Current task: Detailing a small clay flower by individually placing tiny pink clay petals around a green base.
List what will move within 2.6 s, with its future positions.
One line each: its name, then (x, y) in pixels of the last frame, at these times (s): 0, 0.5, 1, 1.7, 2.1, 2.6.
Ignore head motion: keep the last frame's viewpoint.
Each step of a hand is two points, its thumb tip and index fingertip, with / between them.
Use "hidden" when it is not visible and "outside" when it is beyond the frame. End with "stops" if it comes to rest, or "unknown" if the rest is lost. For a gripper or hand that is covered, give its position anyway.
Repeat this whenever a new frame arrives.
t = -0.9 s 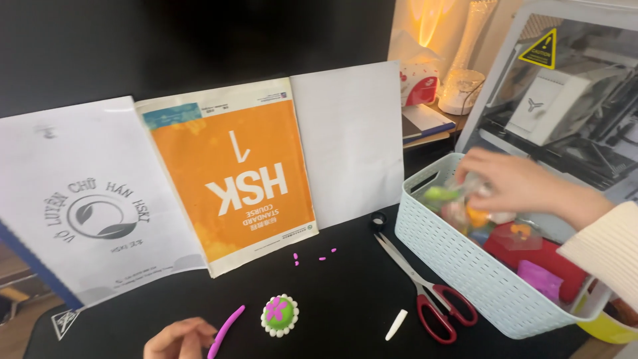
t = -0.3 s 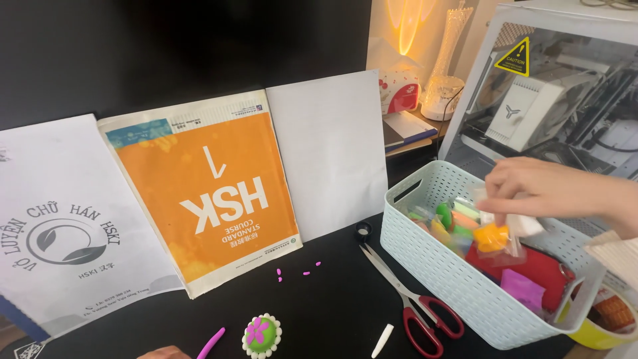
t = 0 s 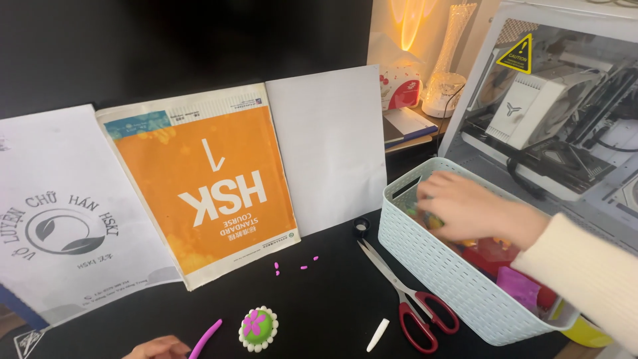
clear bag of orange clay: (476, 233) (459, 234) (464, 230) (445, 205) (442, 214) (439, 224)
clear bag of white clay: (486, 213) (442, 211) (440, 201) stops
left hand: (176, 358)/(180, 338) (163, 357)/(176, 357) (153, 357)/(165, 355) (167, 352)/(176, 352) outside (178, 354)/(186, 350)
right hand: (434, 228)/(426, 211) (460, 223)/(462, 224) (517, 313)/(503, 267) (439, 214)/(455, 199) (444, 224)/(456, 228) (436, 242)/(453, 249)

